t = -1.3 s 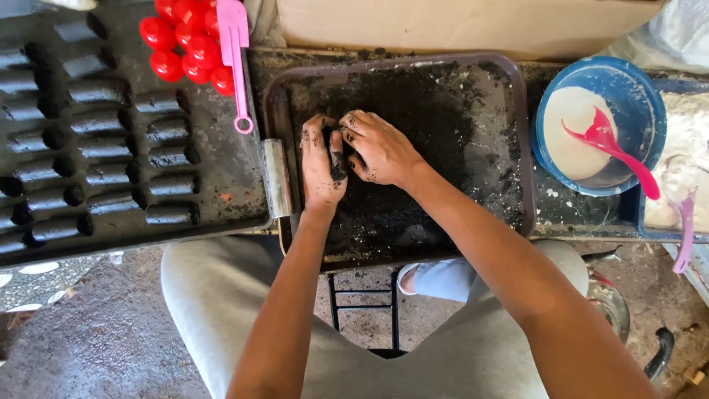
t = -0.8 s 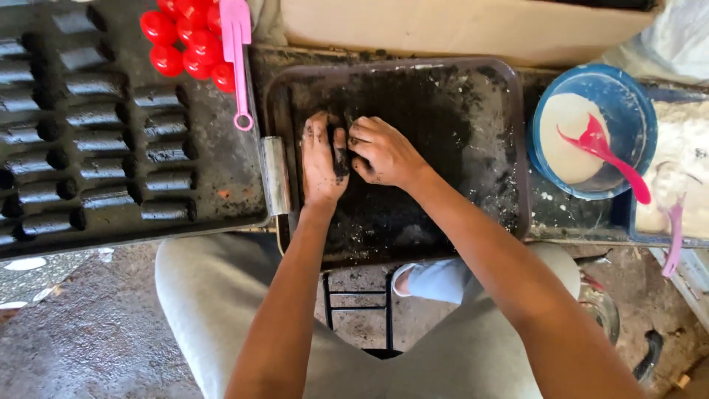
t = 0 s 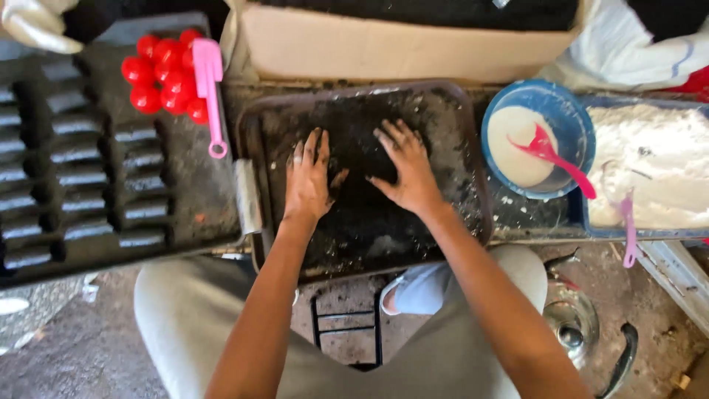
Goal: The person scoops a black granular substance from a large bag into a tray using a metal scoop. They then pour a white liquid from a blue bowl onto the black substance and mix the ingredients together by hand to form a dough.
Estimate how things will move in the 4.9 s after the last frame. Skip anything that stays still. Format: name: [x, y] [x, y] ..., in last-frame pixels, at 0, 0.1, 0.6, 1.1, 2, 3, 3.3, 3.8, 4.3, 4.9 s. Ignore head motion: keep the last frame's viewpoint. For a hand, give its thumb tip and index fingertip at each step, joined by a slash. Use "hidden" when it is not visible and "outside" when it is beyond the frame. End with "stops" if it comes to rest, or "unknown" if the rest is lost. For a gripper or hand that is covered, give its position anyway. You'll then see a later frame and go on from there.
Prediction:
black crumbly dough mixture: [354, 172] [357, 164] [356, 169] [363, 166] [363, 169] [373, 171] [375, 166] [379, 170] [369, 157] [364, 163]
left hand: [345, 170]/[324, 130] [343, 168]/[328, 132] [340, 154]/[334, 134] [358, 142]/[349, 114] [361, 145]/[352, 138] [374, 144]/[369, 144] [380, 145]/[373, 145] [381, 157]/[383, 128] [366, 152]/[362, 111] [356, 156]/[357, 145]
right hand: [372, 178]/[376, 126] [372, 178]/[375, 130] [371, 178]/[371, 135] [374, 179]/[375, 137] [378, 175]/[382, 143] [384, 170]/[386, 143] [385, 167]/[391, 140] [387, 164]/[393, 136] [380, 152]/[381, 126] [380, 155]/[381, 146]

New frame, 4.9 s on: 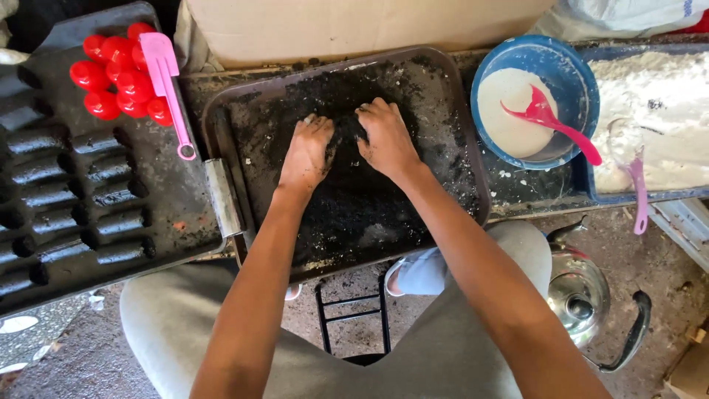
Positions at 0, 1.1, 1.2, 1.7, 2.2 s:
left hand: [335, 144]/[334, 133] [351, 206]/[334, 140] [334, 203]/[334, 146] [312, 209]/[294, 134] [334, 184]/[334, 130]
right hand: [361, 141]/[361, 131] [350, 139]/[367, 146] [349, 147]/[369, 154] [383, 179]/[385, 113] [366, 161]/[359, 125]

